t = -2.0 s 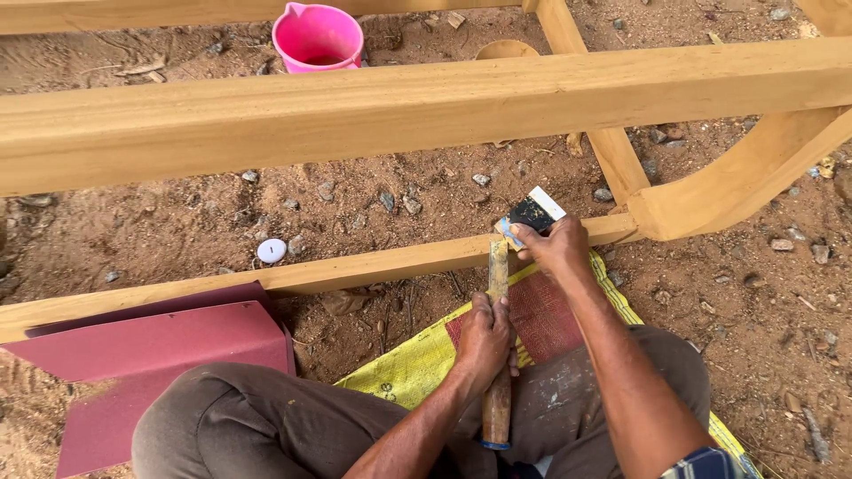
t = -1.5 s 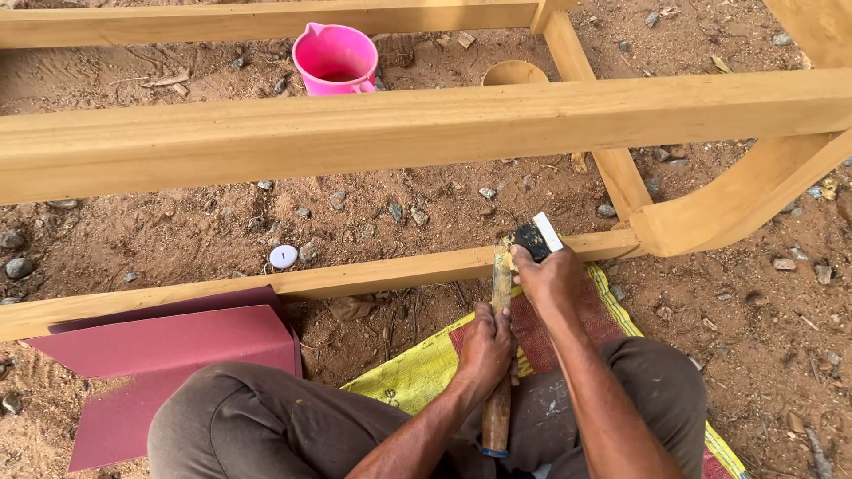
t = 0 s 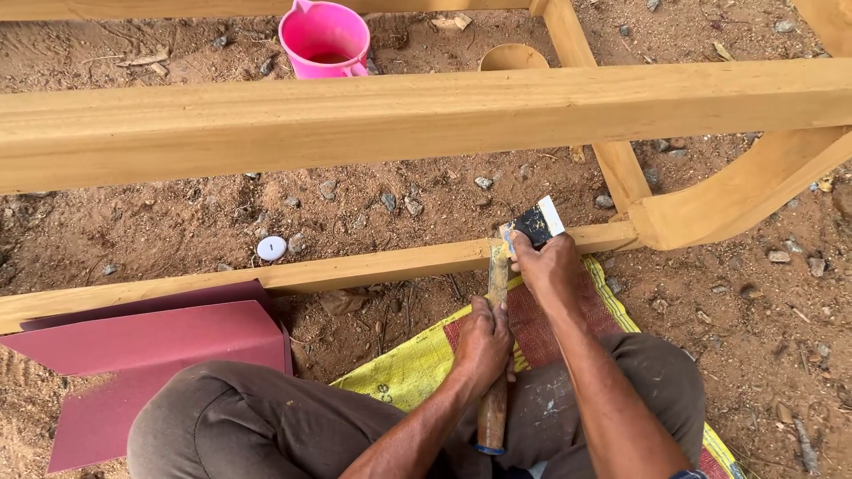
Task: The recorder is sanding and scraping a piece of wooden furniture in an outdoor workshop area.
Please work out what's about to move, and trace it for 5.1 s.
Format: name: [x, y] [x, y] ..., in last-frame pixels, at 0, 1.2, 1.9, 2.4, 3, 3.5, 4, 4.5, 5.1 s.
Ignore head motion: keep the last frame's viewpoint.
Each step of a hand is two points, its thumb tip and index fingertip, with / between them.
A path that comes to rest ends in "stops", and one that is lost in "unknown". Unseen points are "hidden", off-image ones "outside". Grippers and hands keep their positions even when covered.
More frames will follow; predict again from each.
wooden-handled chisel: [495, 343] [495, 344] [495, 343] [490, 342] [462, 334] stops
flat metal scraper with white edge: [534, 225] [533, 220] [528, 214] [558, 209] [531, 230] [527, 229] [531, 235] [588, 239] [537, 248]
left hand: [502, 306]/[503, 321] [506, 303]/[503, 318] [507, 302]/[503, 316] [500, 304]/[500, 318] [479, 299]/[475, 319] [479, 300]/[481, 324] [481, 302]/[482, 326] [472, 304]/[461, 305] [476, 297]/[473, 315]
right hand: [518, 232]/[522, 240] [519, 233]/[527, 251] [514, 234]/[521, 240] [529, 228]/[536, 224] [516, 237]/[520, 236] [512, 239]/[515, 240] [514, 242]/[516, 238] [561, 241]/[574, 235] [520, 250]/[521, 247]

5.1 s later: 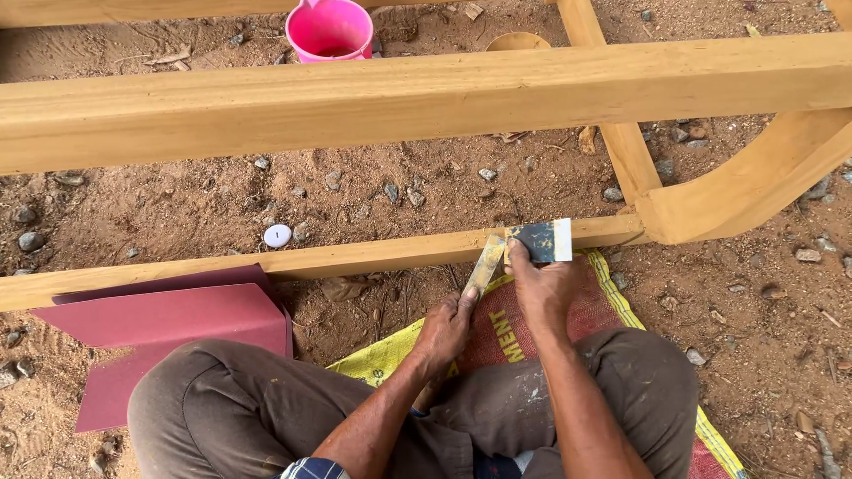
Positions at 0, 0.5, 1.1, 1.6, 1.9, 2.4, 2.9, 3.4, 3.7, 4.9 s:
wooden-handled chisel: [454, 326] [452, 328] [430, 308] [717, 388] [754, 362] [732, 338] [744, 349] [735, 335] [736, 335] [720, 339]
flat metal scraper with white edge: [541, 242] [524, 243] [518, 278] [513, 292] stops
left hand: [471, 290]/[471, 308] [470, 297]/[469, 318] [455, 277]/[443, 287] [727, 329]/[745, 365] [759, 322]/[714, 282] [729, 297]/[682, 253] [734, 307]/[686, 262] [725, 301]/[681, 260] [731, 301]/[688, 256] [717, 307]/[682, 251]
right hand: [515, 243]/[517, 240] [505, 246]/[511, 240] [508, 311]/[537, 293] [757, 459]/[711, 401] [753, 425]/[776, 380] [751, 399]/[765, 359] [773, 411]/[780, 364] [755, 397]/[765, 356] [750, 397]/[760, 357] [728, 391]/[743, 353]

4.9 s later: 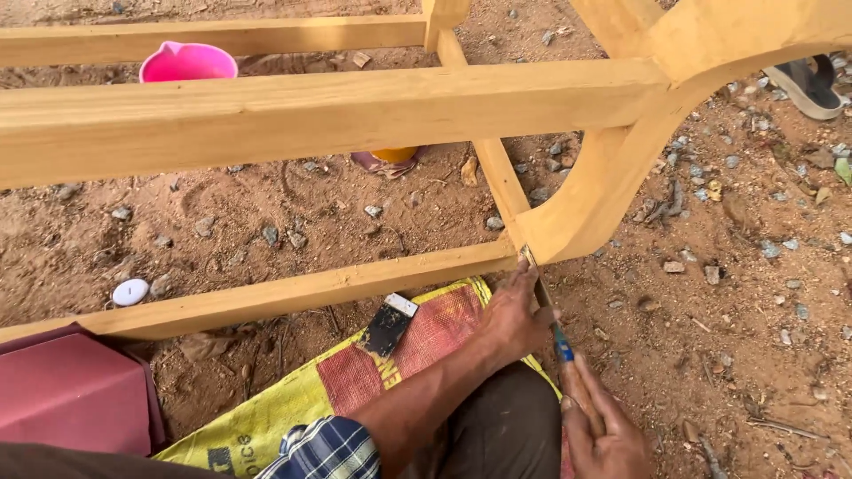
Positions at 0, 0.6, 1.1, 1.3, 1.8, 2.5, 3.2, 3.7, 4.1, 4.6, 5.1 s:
wooden-handled chisel: [563, 346] [564, 339] [560, 334] [553, 330] [561, 335] [554, 302] [554, 299] [554, 263] [572, 262] [551, 241] [559, 237]
left hand: [559, 315]/[531, 265] [560, 307]/[532, 255] [563, 306]/[529, 259] [555, 296]/[520, 258] [570, 295]/[531, 260] [567, 268]/[532, 245] [557, 254]/[542, 246] [552, 233]/[529, 243] [552, 237]/[526, 235] [535, 225]/[517, 232] [532, 222]/[507, 220]
right hand: [569, 398]/[582, 358] [573, 388]/[582, 345] [567, 389]/[579, 348] [563, 384]/[575, 340] [568, 389]/[578, 347] [573, 358]/[582, 319] [572, 344]/[580, 300] [574, 291]/[581, 268] [624, 293]/[611, 265] [588, 259]/[590, 241] [610, 257]/[600, 233]

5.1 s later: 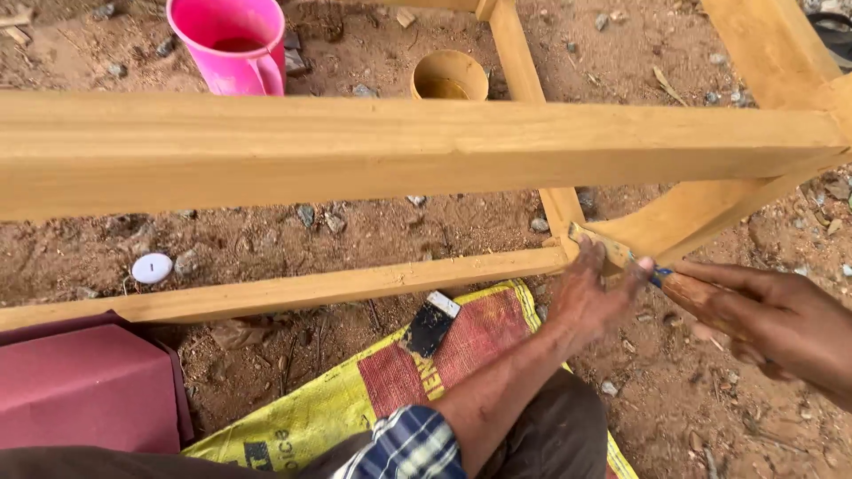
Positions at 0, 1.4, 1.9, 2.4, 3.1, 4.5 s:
wooden-handled chisel: [659, 275] [608, 369] [607, 366] [601, 351] [609, 363] [611, 364]
left hand: [649, 265]/[595, 246] [603, 358]/[582, 299] [608, 353]/[581, 295] [609, 334]/[584, 280] [614, 349]/[582, 292] [628, 352]/[585, 294]
right hand: [715, 306]/[695, 274] [623, 405]/[623, 365] [615, 403]/[614, 365] [608, 392]/[610, 358] [623, 397]/[622, 361] [623, 401]/[621, 366]

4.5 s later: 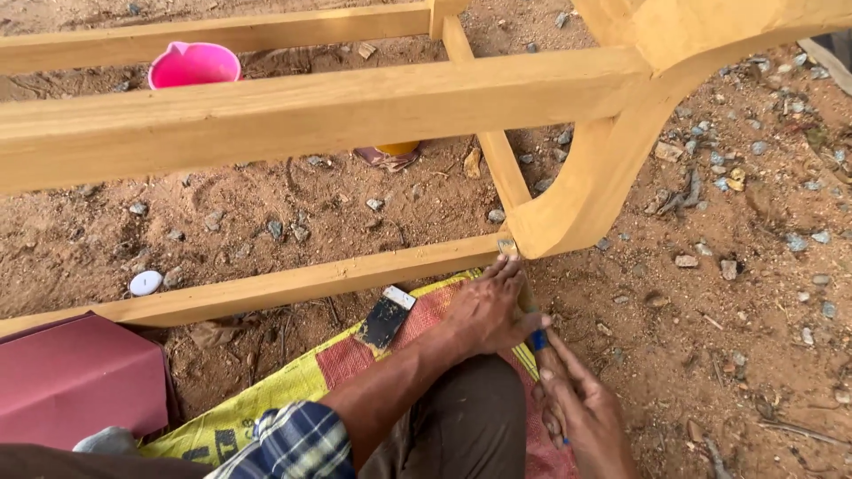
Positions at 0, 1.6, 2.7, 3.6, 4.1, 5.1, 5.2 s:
wooden-handled chisel: [537, 338] [551, 432] [464, 309] [337, 286] [209, 295] [124, 308] [130, 309]
folded maroon sandpaper sheets: [77, 386] [77, 386] [77, 386] [50, 399] outside outside outside
left hand: [548, 323]/[516, 272] [354, 312]/[343, 254] [218, 338]/[224, 292] outside outside outside outside
right hand: [542, 372]/[551, 340] [543, 472]/[558, 430] [463, 330]/[451, 290] [349, 301]/[317, 273] [221, 306]/[196, 286] [135, 317]/[109, 300] [138, 319]/[103, 296]

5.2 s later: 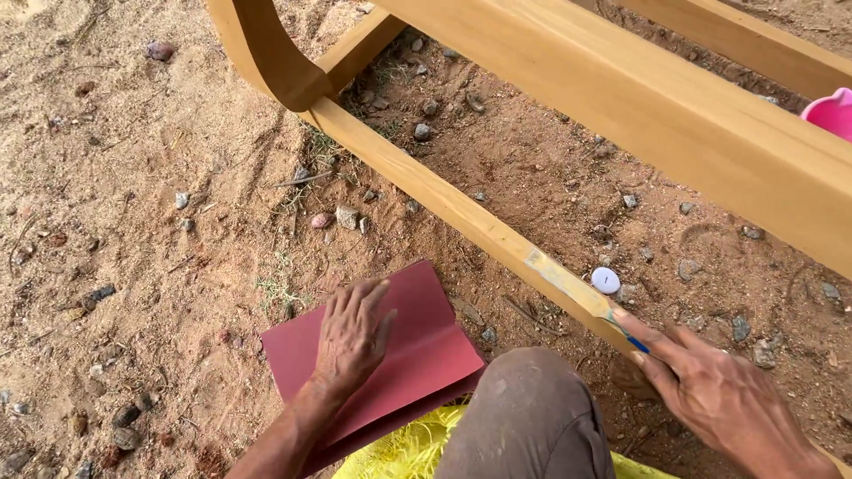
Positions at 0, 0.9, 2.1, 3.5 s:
wooden-handled chisel: [632, 339] [527, 244] [477, 175] [442, 186]
left hand: [390, 307]/[378, 278] [392, 347]/[392, 290] [368, 266]/[346, 213] [299, 56]/[304, 49]
right hand: [634, 357]/[613, 302] [535, 259]/[523, 222] [483, 223]/[477, 159] [460, 212]/[455, 183]

